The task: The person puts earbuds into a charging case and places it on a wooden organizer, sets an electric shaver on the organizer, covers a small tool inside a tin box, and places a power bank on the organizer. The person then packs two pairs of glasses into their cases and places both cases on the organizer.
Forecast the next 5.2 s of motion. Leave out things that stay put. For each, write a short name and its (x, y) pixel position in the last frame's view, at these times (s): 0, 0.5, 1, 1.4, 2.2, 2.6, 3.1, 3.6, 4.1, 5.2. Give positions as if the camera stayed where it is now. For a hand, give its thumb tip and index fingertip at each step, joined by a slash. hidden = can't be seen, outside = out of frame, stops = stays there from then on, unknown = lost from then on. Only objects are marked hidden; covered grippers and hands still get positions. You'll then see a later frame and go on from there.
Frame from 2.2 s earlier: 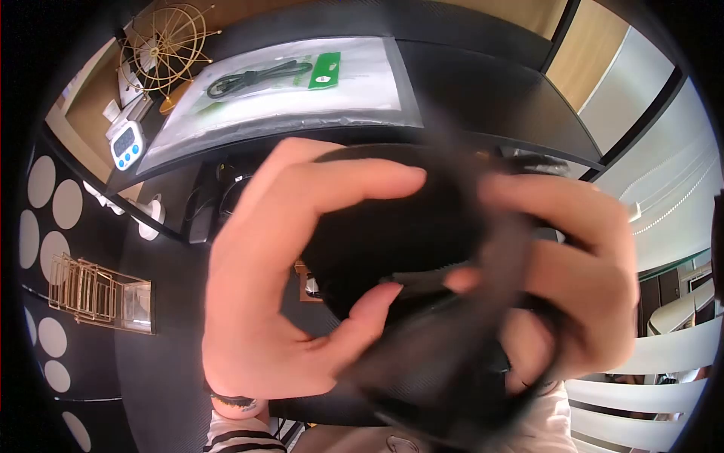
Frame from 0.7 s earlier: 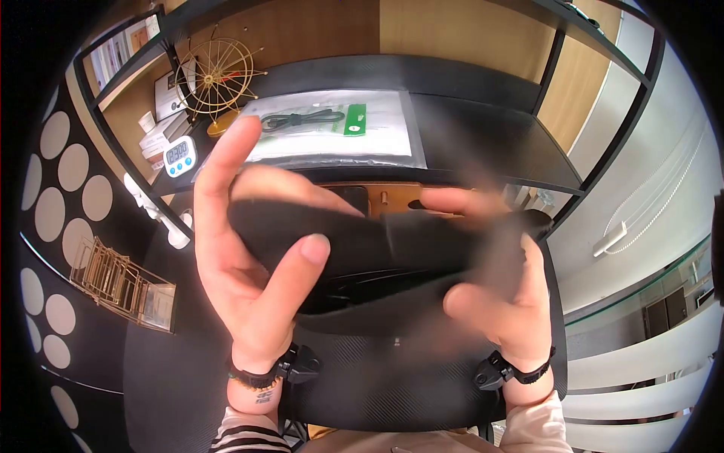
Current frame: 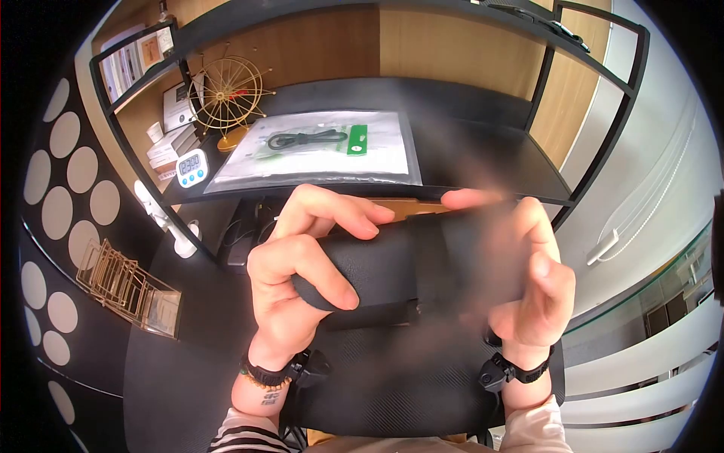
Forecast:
black leather glasses case with strap: (413, 266) (417, 251) (431, 268) (438, 264) (439, 259) (432, 265) (431, 262) (442, 256) (428, 248) (411, 245)
left hand: (366, 291)/(349, 305) (382, 290)/(388, 254) (403, 314)/(435, 311) (425, 343)/(436, 331) (415, 336)/(406, 293) (440, 350)/(398, 263) (419, 311)/(412, 312) (382, 298)/(397, 289) (380, 290)/(388, 283) (394, 245)/(378, 218)
right hand: (543, 257)/(502, 246) (469, 248)/(494, 188) (489, 275)/(528, 205) (512, 290)/(550, 199) (537, 273)/(548, 194) (558, 293)/(547, 183) (549, 296)/(552, 186) (464, 288)/(514, 216) (436, 282)/(469, 225) (451, 276)/(446, 219)

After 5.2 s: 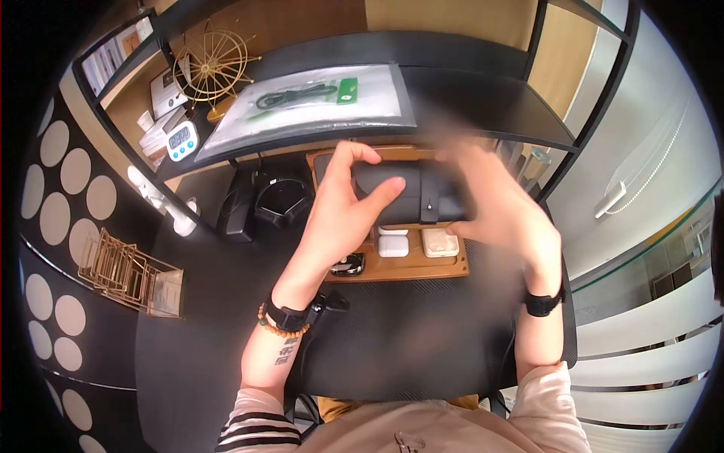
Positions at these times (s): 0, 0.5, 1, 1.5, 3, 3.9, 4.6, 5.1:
black leather glasses case with strap: (414, 193) (417, 209) (413, 212) (420, 206) stops
gray hard glasses case with pale lining: hidden (551, 263) (551, 263) (551, 263) (530, 258) (322, 275) (310, 221) (365, 350)
black thick-framed sunglasses: hidden (554, 292) (554, 292) hidden (528, 324) (411, 329) hidden hidden
left hand: (396, 189)/(377, 163) (380, 172)/(359, 145) (385, 177)/(368, 150) (417, 245)/(427, 230) (505, 320)/(511, 313) (386, 326)/(387, 324) (353, 277)/(343, 208) (399, 402)/(336, 293)
right hand: (459, 221)/(449, 159) (457, 220)/(446, 179) (453, 209)/(434, 180) (465, 205)/(459, 173) (542, 277)/(541, 244) (378, 303)/(342, 250) (374, 284)/(373, 192) (448, 358)/(430, 301)

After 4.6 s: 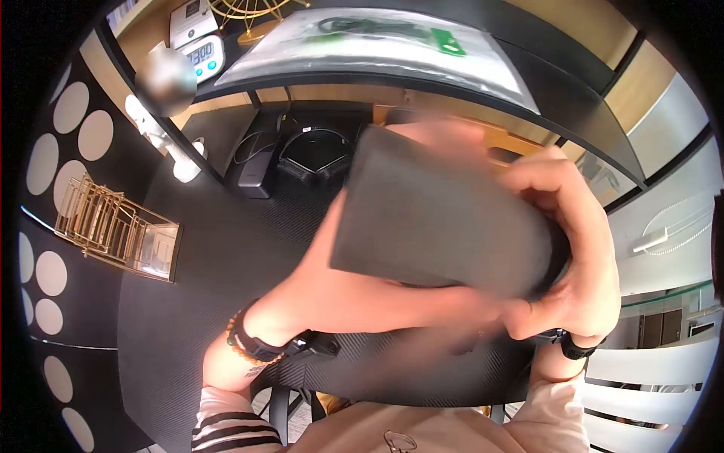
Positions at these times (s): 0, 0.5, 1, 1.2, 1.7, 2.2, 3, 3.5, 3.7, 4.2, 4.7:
gray hard glasses case with pale lining: (441, 221) (467, 387) (443, 406) (437, 401) (411, 390) (414, 384) (436, 399) (429, 399) (407, 394) (374, 381) (374, 357)
left hand: (479, 313)/(485, 209) (482, 450)/(480, 352) (430, 433)/(425, 387) (415, 428)/(409, 383) (388, 411)/(382, 371) (390, 406)/(385, 366) (403, 429)/(405, 378) (394, 417)/(387, 373) (341, 389)/(351, 369) (319, 377)/(316, 346) (268, 366)/(325, 333)
right hand: (484, 315)/(504, 188) (533, 401)/(560, 354) (480, 425)/(494, 390) (470, 418)/(482, 388) (443, 410)/(451, 375) (441, 404)/(466, 365) (465, 418)/(486, 360) (459, 424)/(483, 370) (445, 420)/(464, 389) (422, 425)/(441, 378) (466, 374)/(459, 331)

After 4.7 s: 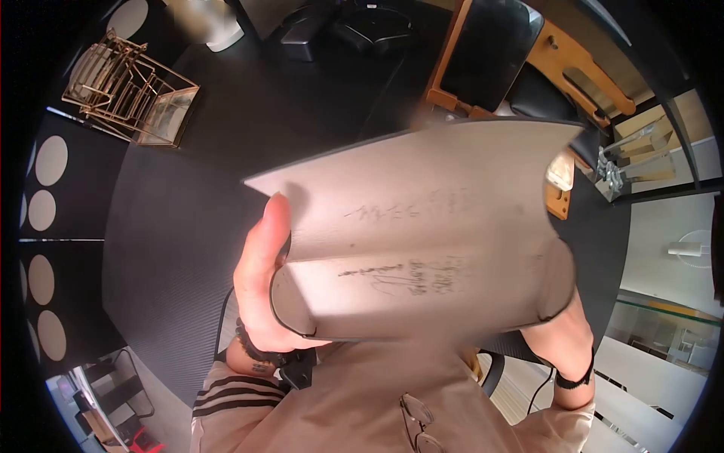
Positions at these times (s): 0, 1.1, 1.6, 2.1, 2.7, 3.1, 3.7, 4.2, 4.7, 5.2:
gray hard glasses case with pale lining: (419, 238) hidden hidden hidden hidden hidden hidden hidden hidden (680, 171)
black thick-framed sunglasses: (476, 241) (476, 241) (476, 241) hidden hidden hidden hidden hidden (568, 299) (604, 207)
right hand: (509, 302)/(516, 242) (467, 252)/(442, 206) (466, 256)/(437, 209) (465, 254)/(439, 215) (466, 254)/(438, 217) (465, 254)/(440, 216) (464, 256)/(438, 213) (469, 256)/(446, 217) (622, 304)/(644, 283) (669, 256)/(698, 232)

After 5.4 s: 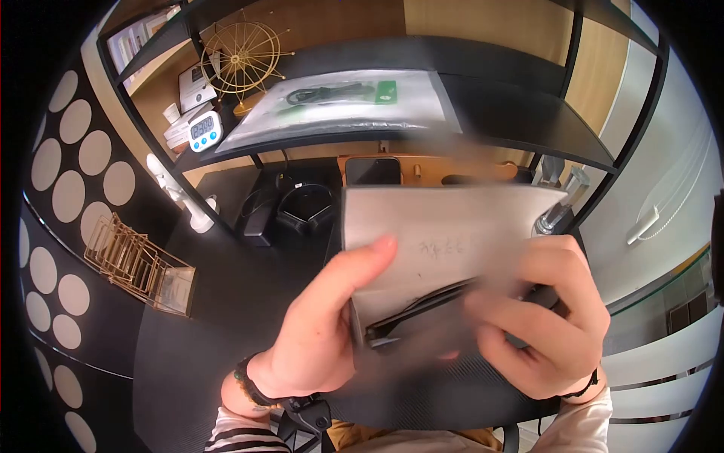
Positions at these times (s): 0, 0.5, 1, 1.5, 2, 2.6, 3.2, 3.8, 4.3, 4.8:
gray hard glasses case with pale lining: (441, 272) (441, 256) (441, 260) (439, 252) (421, 250) (425, 247) (434, 234) (441, 247) (424, 222) (423, 229)
black thick-framed sunglasses: (436, 317) (428, 305) (431, 312) (422, 318) (417, 315) (420, 313) (450, 285) (430, 283) hidden hidden
left hand: (381, 231)/(448, 234) (326, 244)/(399, 214) (317, 209)/(386, 212) (256, 222)/(357, 206) (235, 238)/(309, 220) (215, 262)/(245, 235) (327, 267)/(392, 214) (362, 243)/(385, 189) (355, 250)/(362, 154) (380, 245)/(375, 164)
right hand: (500, 319)/(484, 297) (474, 347)/(484, 309) (454, 396)/(497, 401) (497, 429)/(535, 414) (499, 422)/(538, 412) (476, 417)/(504, 418) (568, 292)/(591, 178) (543, 245)/(532, 171) (552, 264)/(523, 164) (500, 272)/(521, 182)

